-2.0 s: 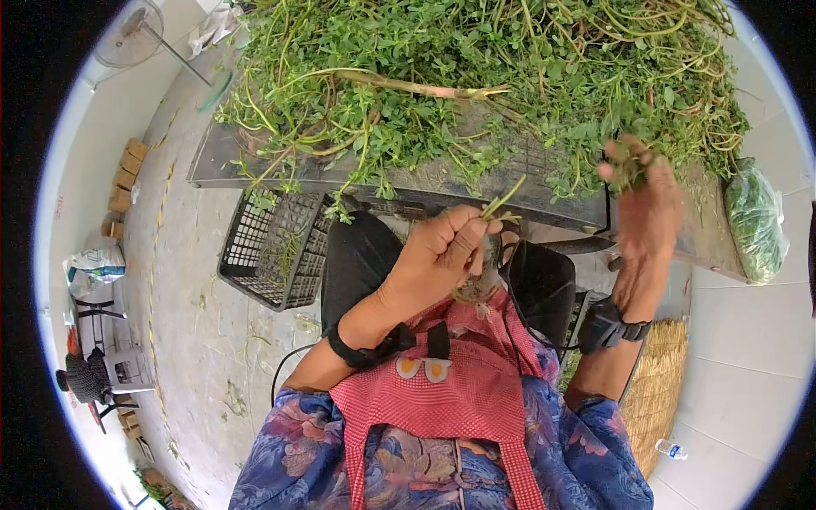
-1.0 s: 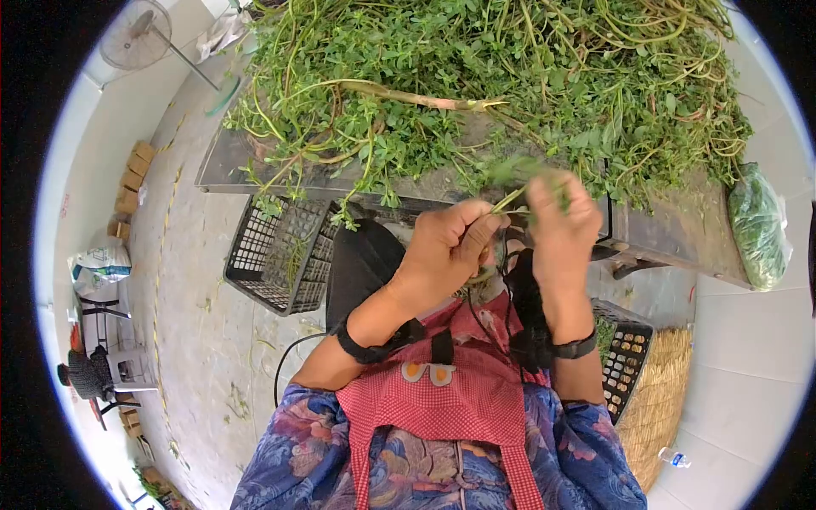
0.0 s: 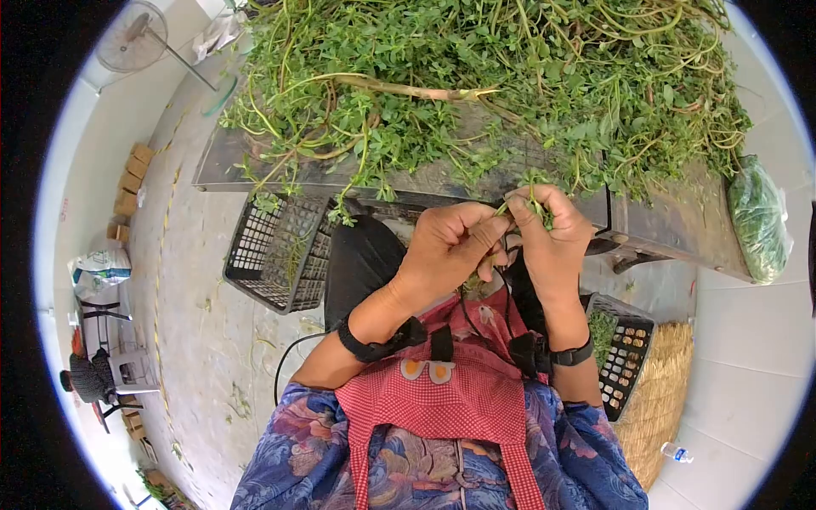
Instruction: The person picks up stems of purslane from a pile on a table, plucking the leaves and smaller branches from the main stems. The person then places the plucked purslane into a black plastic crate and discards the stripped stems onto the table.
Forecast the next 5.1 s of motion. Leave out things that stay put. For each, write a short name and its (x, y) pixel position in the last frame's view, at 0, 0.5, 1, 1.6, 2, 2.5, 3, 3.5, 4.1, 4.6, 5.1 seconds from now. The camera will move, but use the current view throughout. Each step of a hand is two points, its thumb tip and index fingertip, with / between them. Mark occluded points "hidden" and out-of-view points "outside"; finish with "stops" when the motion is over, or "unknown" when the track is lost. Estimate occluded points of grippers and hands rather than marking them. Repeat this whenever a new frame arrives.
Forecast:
short purslane stems: (505, 207) (505, 206) (511, 202) (355, 187) hidden hidden hidden hidden hidden hidden hidden
thick pinkish purslane stalk: (413, 91) (413, 91) (413, 91) (413, 91) (413, 91) (413, 91) (434, 81) (464, 77) (460, 85) (457, 89) (390, 77)
handful of purslane leaves: (541, 212) (546, 203) (552, 211) (697, 299) hidden hidden hidden hidden hidden hidden hidden
left hand: (502, 222)/(509, 229) (505, 223)/(508, 234) (507, 225)/(511, 229) (347, 214)/(361, 202) (216, 252)/(217, 247) (268, 198)/(254, 177) (340, 196)/(316, 161) (318, 180)/(303, 157) (343, 112)/(334, 105) (208, 21)/(234, 19) outside
right hand: (516, 197)/(515, 191) (518, 192)/(525, 183) (530, 199)/(524, 193) (706, 295)/(705, 293) (674, 289)/(689, 298) (606, 187)/(616, 156) (487, 97)/(489, 91) (533, 98)/(536, 100) (523, 104)/(527, 104) (515, 108)/(523, 106) (454, 117)/(453, 87)

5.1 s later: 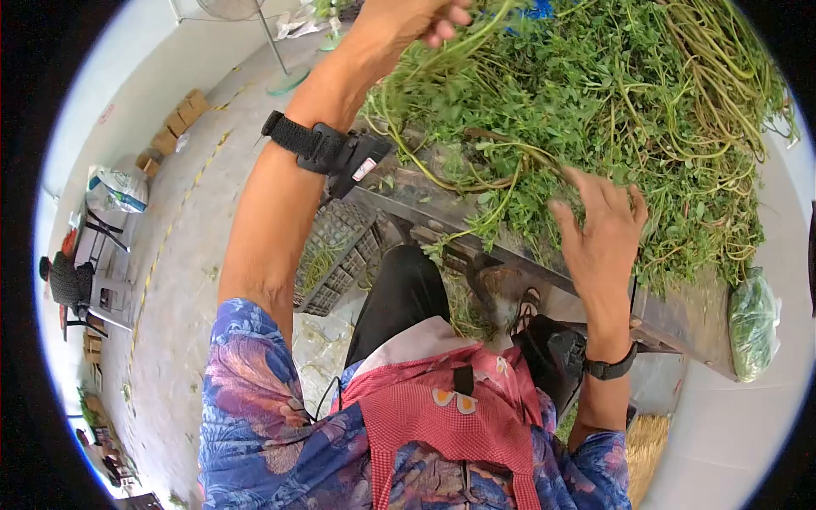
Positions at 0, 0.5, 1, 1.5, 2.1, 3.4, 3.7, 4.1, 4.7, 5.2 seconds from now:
thick pinkish purslane stalk: (530, 152) (534, 144) (540, 137) (552, 151) (556, 161) (589, 179) stops
long branching purslane stem: (459, 189) (459, 189) (459, 197) (459, 204) (545, 172) (658, 166) (647, 229) (724, 280) (629, 202) (626, 217)
thin purslane side shoot: hidden hidden hidden hidden hidden hidden hidden hidden (623, 291) (607, 321)
left hand: outside/(470, 5) (392, 95)/(392, 98) (527, 164)/(514, 150) (539, 165)/(529, 155) (525, 181)/(512, 190) (674, 319)/(672, 303) (629, 376)/(626, 367) (651, 370)/(648, 364) (591, 227)/(593, 229) (582, 219)/(579, 209)
right hand: (565, 200)/(572, 178) (580, 184)/(580, 181) (578, 164)/(578, 163) (581, 174)/(584, 175) (575, 169)/(576, 163) (677, 260)/(666, 238) (677, 301)/(651, 264) (710, 278)/(708, 256) (630, 231)/(622, 215) (628, 282)/(624, 253)

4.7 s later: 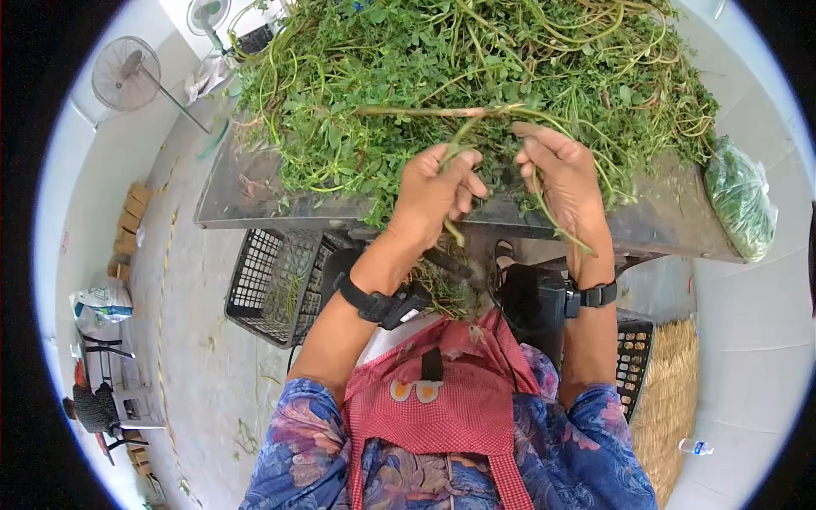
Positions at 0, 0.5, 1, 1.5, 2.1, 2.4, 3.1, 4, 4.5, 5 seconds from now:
long branching purslane stem: (491, 113) (502, 130) (499, 152) (505, 161) (503, 156) (502, 154) (499, 146) stops
thin purslane side shoot: (548, 214) (534, 255) (525, 237) (516, 253) (513, 239) (515, 240) (507, 223) (515, 235) (513, 242) (520, 244)
left hand: (476, 160)/(483, 162) (464, 156)/(466, 147) (501, 256)/(504, 241) (507, 270)/(503, 268) (504, 254)/(504, 260) (505, 256)/(501, 264) (495, 235)/(492, 243) (496, 251)/(494, 243) (495, 251)/(491, 243) (486, 275)/(478, 225)
right hand: (526, 146)/(514, 132) (536, 203)/(528, 172) (540, 232)/(531, 219) (547, 237)/(535, 222) (572, 215)/(545, 202) (541, 214)/(537, 223) (555, 208)/(534, 209) (566, 214)/(558, 223) (564, 232)/(552, 210) (589, 228)/(573, 226)

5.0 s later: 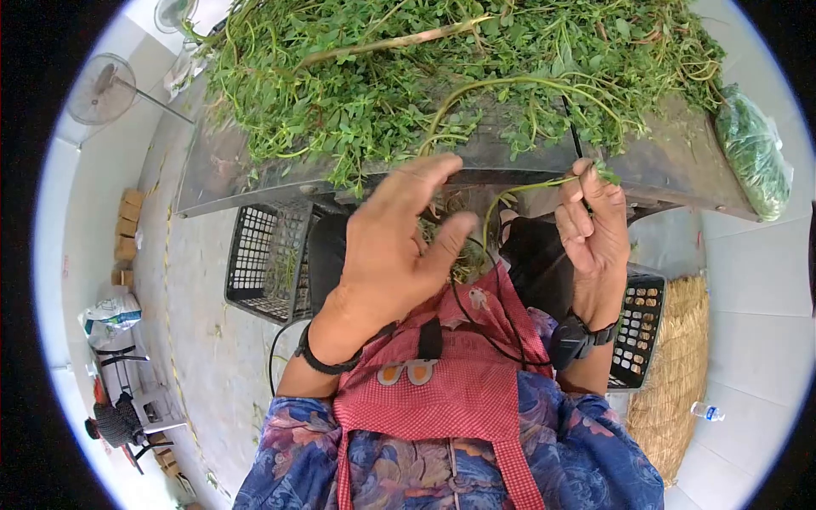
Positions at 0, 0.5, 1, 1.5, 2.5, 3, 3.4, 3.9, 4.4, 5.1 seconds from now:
long branching purslane stem: (485, 83) (485, 83) (485, 83) (485, 83) (552, 166) (553, 165) (448, 53) (412, 128) (409, 124) (390, 170)
thin purslane side shoot: (513, 191) (505, 221) (532, 259) (394, 192) (436, 231) (443, 237) (359, 201) (370, 151) (389, 146) (385, 203)
left hand: (470, 230)/(455, 169) (491, 238)/(483, 227) (505, 281)/(514, 273) (414, 180)/(417, 192) (456, 235)/(457, 227) (467, 241)/(468, 239) (373, 189)/(410, 189) (415, 136)/(437, 124) (421, 133)/(441, 127) (414, 184)/(436, 182)
right hand: (595, 169)/(575, 167) (544, 219)/(536, 201) (589, 187)/(586, 177) (670, 248)/(678, 240) (485, 188)/(473, 136) (504, 166)/(499, 128) (454, 209)/(410, 189) (460, 227)/(434, 248) (471, 218)/(453, 236) (576, 176)/(567, 151)

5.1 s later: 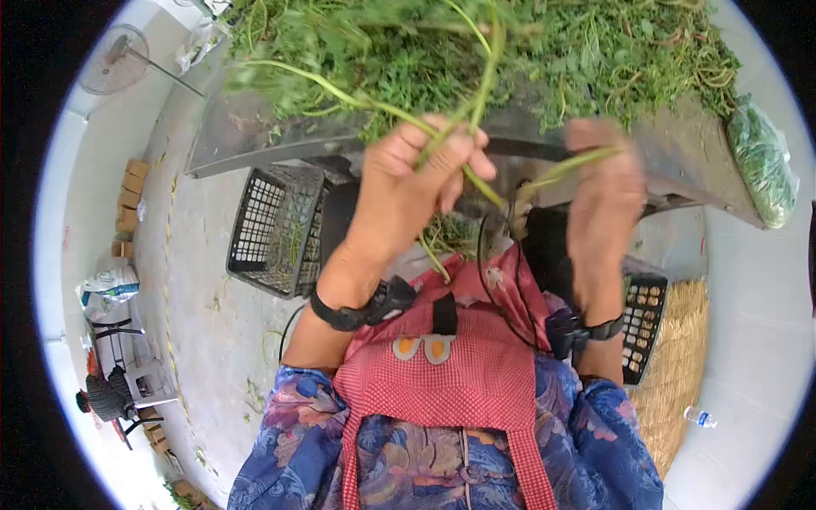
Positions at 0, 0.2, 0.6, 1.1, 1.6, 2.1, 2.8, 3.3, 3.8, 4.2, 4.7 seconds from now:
long branching purslane stem: (427, 127) (414, 127) (462, 129) (446, 135) (449, 107) (528, 191) (501, 176) (498, 179) (505, 186) (514, 202) (511, 191)
thin purslane side shoot: (428, 150) (460, 156) (486, 214) (470, 119) (472, 129) hidden hidden hidden hidden hidden hidden
forked purslane sprig: hidden hidden (563, 172) (567, 172) (727, 169) (636, 109) stops
left hand: (461, 133)/(480, 135) (478, 163)/(489, 165) (501, 224)/(506, 222) (477, 132)/(498, 141) (460, 140)/(482, 141) (509, 210)/(520, 205) (501, 226)/(529, 189) (505, 237)/(530, 156) (495, 223)/(519, 201) (494, 228)/(507, 218) (502, 211)/(493, 219)
right hand: (606, 149)/(598, 126) (563, 159)/(548, 137) (579, 155)/(550, 129) (577, 173)/(562, 135) (731, 169)/(726, 127) (616, 181)/(592, 127) (583, 193)/(569, 188) (503, 202)/(501, 158) (566, 161)/(550, 142) (533, 197)/(525, 184) (523, 194)/(512, 177)

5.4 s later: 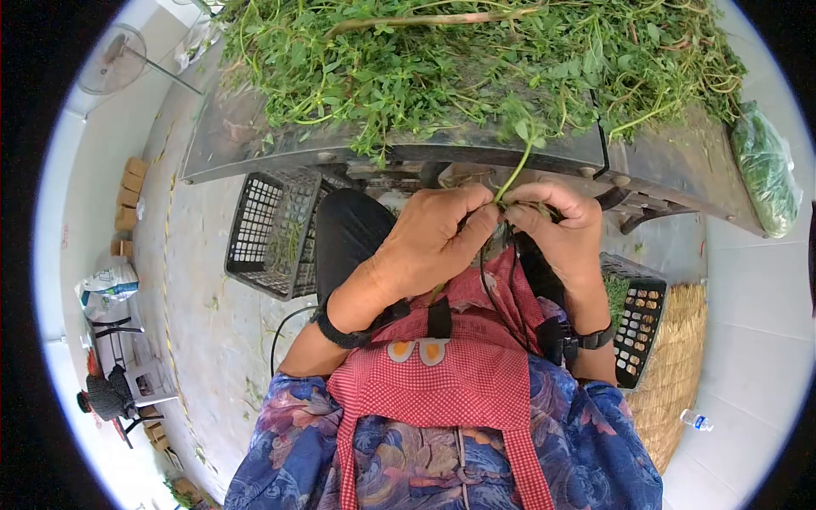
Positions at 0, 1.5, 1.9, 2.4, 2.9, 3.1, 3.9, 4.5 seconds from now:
long branching purslane stem: (504, 191) (506, 198) (492, 187) (507, 194) (485, 181) (488, 181) (522, 201) (512, 194)
small bunch of purslane tips: (542, 210) (540, 211) (557, 214) (556, 206) (591, 195) (595, 199) (578, 197) (580, 171)
left hand: (494, 213)/(481, 219) (494, 218)/(476, 221) (478, 211)/(471, 213) (492, 220)/(483, 218) (476, 207)/(475, 209) (474, 209)/(471, 211) (494, 229)/(490, 220) (485, 219)/(481, 210)
right hand: (512, 211)/(511, 198) (513, 213)/(513, 206) (532, 211)/(523, 206) (521, 189)/(521, 184) (583, 182)/(579, 180) (565, 185)/(572, 168) (557, 176)/(563, 168) (568, 168)/(572, 167)

